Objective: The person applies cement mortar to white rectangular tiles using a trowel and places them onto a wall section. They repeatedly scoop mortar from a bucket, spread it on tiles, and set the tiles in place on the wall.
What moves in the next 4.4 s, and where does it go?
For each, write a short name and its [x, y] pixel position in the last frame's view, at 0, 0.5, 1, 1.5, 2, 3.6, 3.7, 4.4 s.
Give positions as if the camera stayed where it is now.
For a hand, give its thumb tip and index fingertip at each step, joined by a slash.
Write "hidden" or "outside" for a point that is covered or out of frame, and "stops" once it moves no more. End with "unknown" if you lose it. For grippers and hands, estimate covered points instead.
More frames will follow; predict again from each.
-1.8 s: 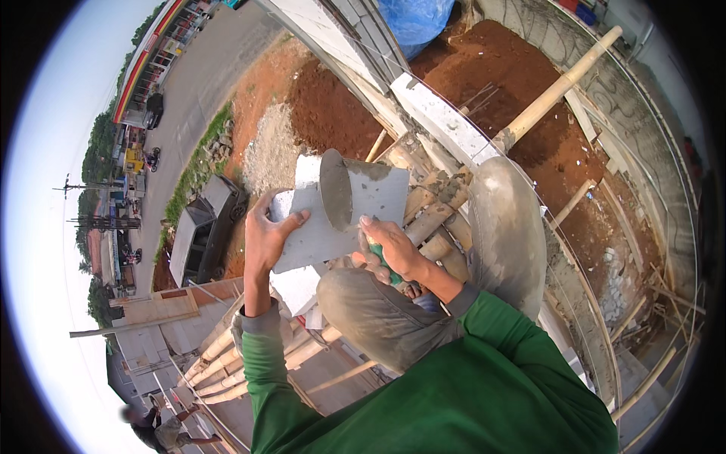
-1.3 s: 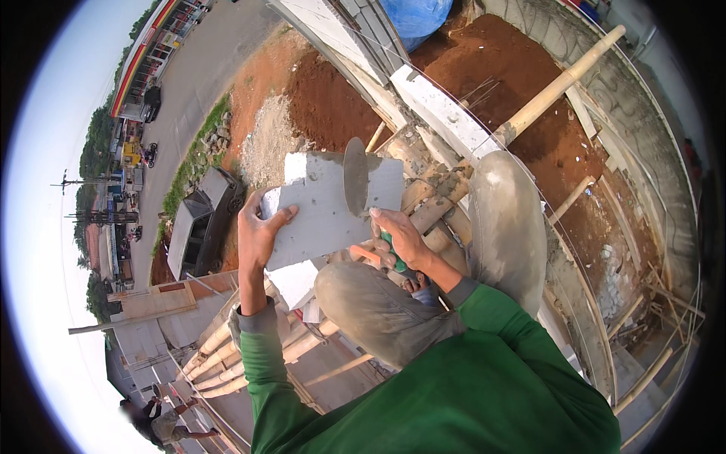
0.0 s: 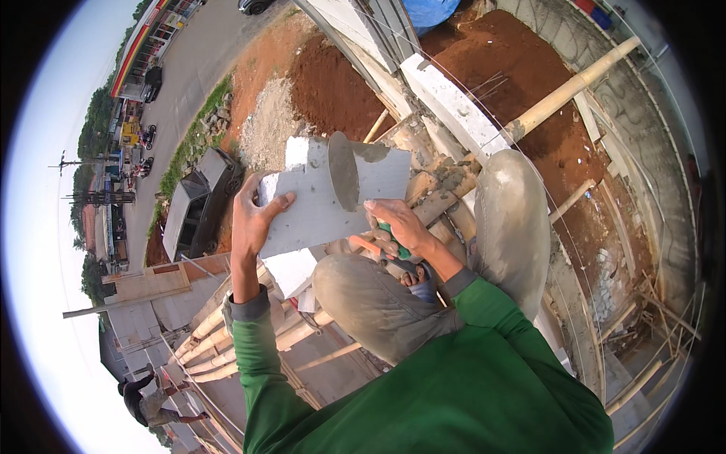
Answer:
green-handled oval trowel: [346, 184] [368, 186] [415, 179] [447, 165] [382, 257] [451, 82] [455, 76] [432, 76]
long notched white block: [323, 199] [332, 208] [341, 218] [346, 223] [343, 228] [189, 312] [188, 316] [239, 345]
left hand: [289, 199]/[279, 180] [284, 242]/[270, 210] [298, 273]/[284, 231] [297, 282]/[280, 223] [302, 278]/[296, 230] [197, 358]/[200, 348] [195, 361]/[198, 352] [258, 366]/[258, 364]
right hand: [381, 203]/[385, 224] [389, 226]/[396, 213] [415, 233]/[422, 220] [440, 232]/[447, 218] [419, 281]/[428, 267] [478, 141]/[470, 138] [479, 134]/[470, 131] [456, 131]/[455, 131]

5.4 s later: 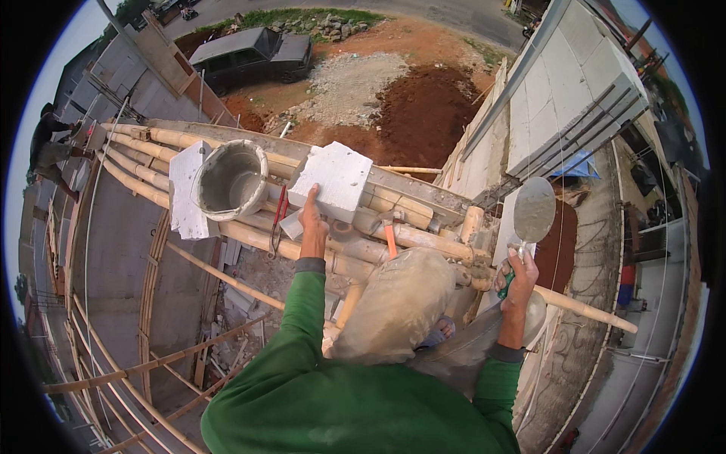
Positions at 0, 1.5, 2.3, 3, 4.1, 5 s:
green-handled oval trowel: [533, 220] [438, 198] [432, 183] [378, 171] [418, 189] [406, 170]
short notched white block: [332, 179] [392, 186] [384, 179] [385, 173] [382, 176] [387, 182]
left hand: [319, 185]/[315, 190] [385, 211]/[365, 179] [385, 189]/[358, 158] [368, 141]/[352, 138] [383, 163]/[355, 142] [383, 190]/[360, 158]
right hand: [512, 254]/[510, 249] [419, 223]/[427, 222] [415, 210]/[418, 218] [392, 195]/[391, 204] [414, 202]/[416, 210] [399, 211]/[408, 207]

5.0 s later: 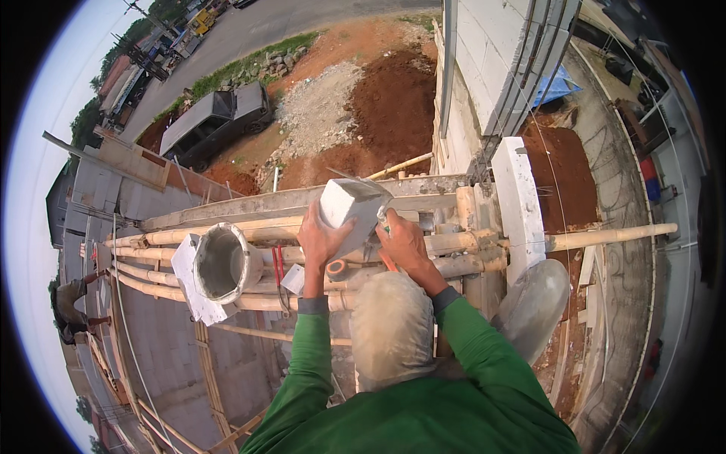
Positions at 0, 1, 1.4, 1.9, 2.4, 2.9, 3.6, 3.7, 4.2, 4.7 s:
green-handled oval trowel: [370, 188] [481, 159] [518, 172] [534, 179] [572, 208] [596, 232] [598, 239] [596, 237] [581, 215] [501, 56]
short notched white block: [353, 212] [343, 202] [308, 221] [299, 242] [296, 248] stops
left hand: [354, 220]/[320, 199] [342, 204]/[309, 189] [284, 227]/[286, 229] [278, 253]/[274, 260] [473, 268]/[483, 251] [479, 260]/[493, 252] [478, 261]/[484, 252] [478, 258]/[483, 249] [421, 160]/[405, 151] [432, 130]/[430, 128]
right hand: [379, 232]/[387, 223] [475, 201]/[479, 208] [506, 212]/[510, 221] [516, 224]/[516, 229] [538, 276]/[535, 273] [548, 302]/[547, 309] [549, 304]/[550, 309] [550, 302]/[550, 307] [547, 267]/[547, 275] [509, 118]/[518, 118]

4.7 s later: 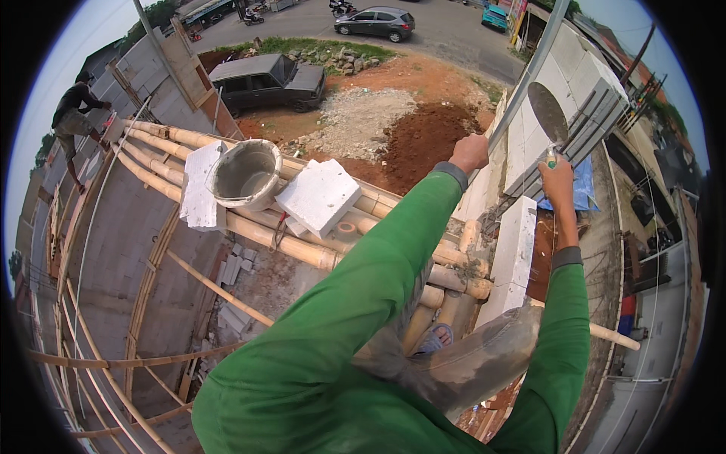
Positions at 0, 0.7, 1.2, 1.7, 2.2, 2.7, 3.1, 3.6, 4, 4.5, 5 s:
green-handled oval trowel: [551, 123] [511, 213] [504, 205] [500, 209] [499, 213] [495, 214] [494, 213] [486, 212] [484, 218] stops
left hand: [477, 157]/[475, 155] [459, 183]/[461, 179] [469, 172]/[469, 167] [461, 172]/[461, 169] [454, 181]/[448, 170] [443, 174]/[443, 169] [439, 172]/[435, 176] [436, 173]/[431, 176] [434, 176]/[429, 175] [439, 178]/[429, 177] [424, 166]/[426, 166]
right hand: [539, 168]/[545, 172] [527, 238]/[533, 234] [517, 229]/[529, 227] [514, 231]/[525, 229] [512, 236]/[522, 226] [508, 239]/[518, 230] [510, 232]/[510, 227] [501, 232]/[500, 225] [497, 240]/[497, 230] [496, 234]/[495, 228] [495, 232]/[494, 227]

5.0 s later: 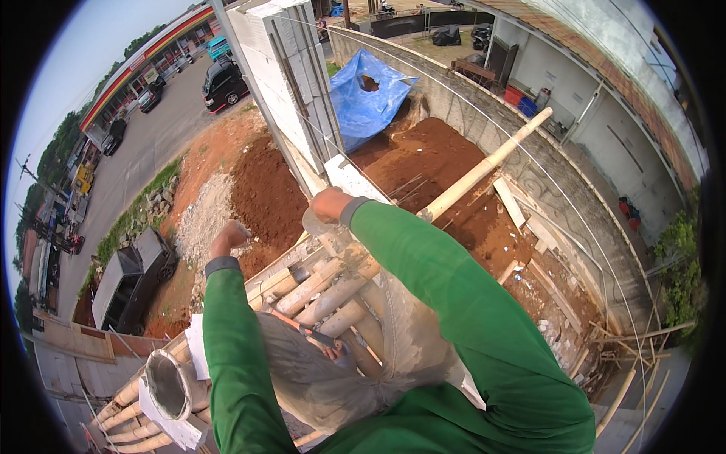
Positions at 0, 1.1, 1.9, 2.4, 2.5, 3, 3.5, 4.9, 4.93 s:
green-handled oval trowel: [315, 220] [320, 220] [324, 221] [324, 221] [324, 221] [325, 218] [323, 218] [329, 209] [328, 209]
left hand: [244, 241]/[244, 239] [249, 239]/[248, 237] [256, 234]/[255, 240] [256, 235]/[254, 238] [256, 234]/[254, 236] [259, 232]/[254, 229] [255, 236]/[252, 236] [277, 207]/[273, 202] [275, 207]/[272, 202]
right hand: [332, 218]/[329, 214] [344, 217]/[340, 213] [349, 220]/[347, 213] [349, 218]/[347, 212] [350, 218]/[348, 211] [355, 213]/[348, 203] [349, 212]/[345, 206] [346, 206]/[347, 201] [345, 206]/[346, 201]

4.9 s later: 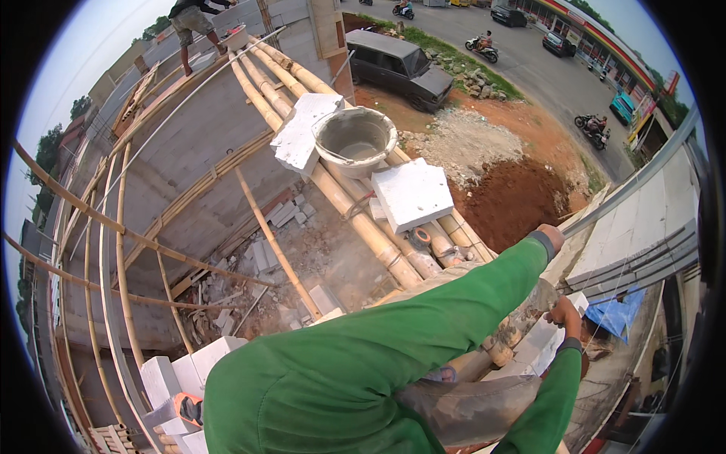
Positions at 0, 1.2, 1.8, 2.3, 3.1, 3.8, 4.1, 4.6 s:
left hand: [548, 248]/[550, 244] [534, 246]/[534, 235] [531, 243]/[529, 232] [529, 236]/[523, 229] [527, 225]/[521, 223] [527, 210]/[521, 205] [526, 205]/[521, 201] [525, 194]/[525, 190]
right hand: [546, 316]/[549, 316] [549, 317]/[552, 310] [551, 315]/[553, 309] [548, 313]/[549, 307] [534, 272]/[537, 272] [536, 248]/[538, 249] [537, 253]/[539, 253] [538, 255]/[539, 254]

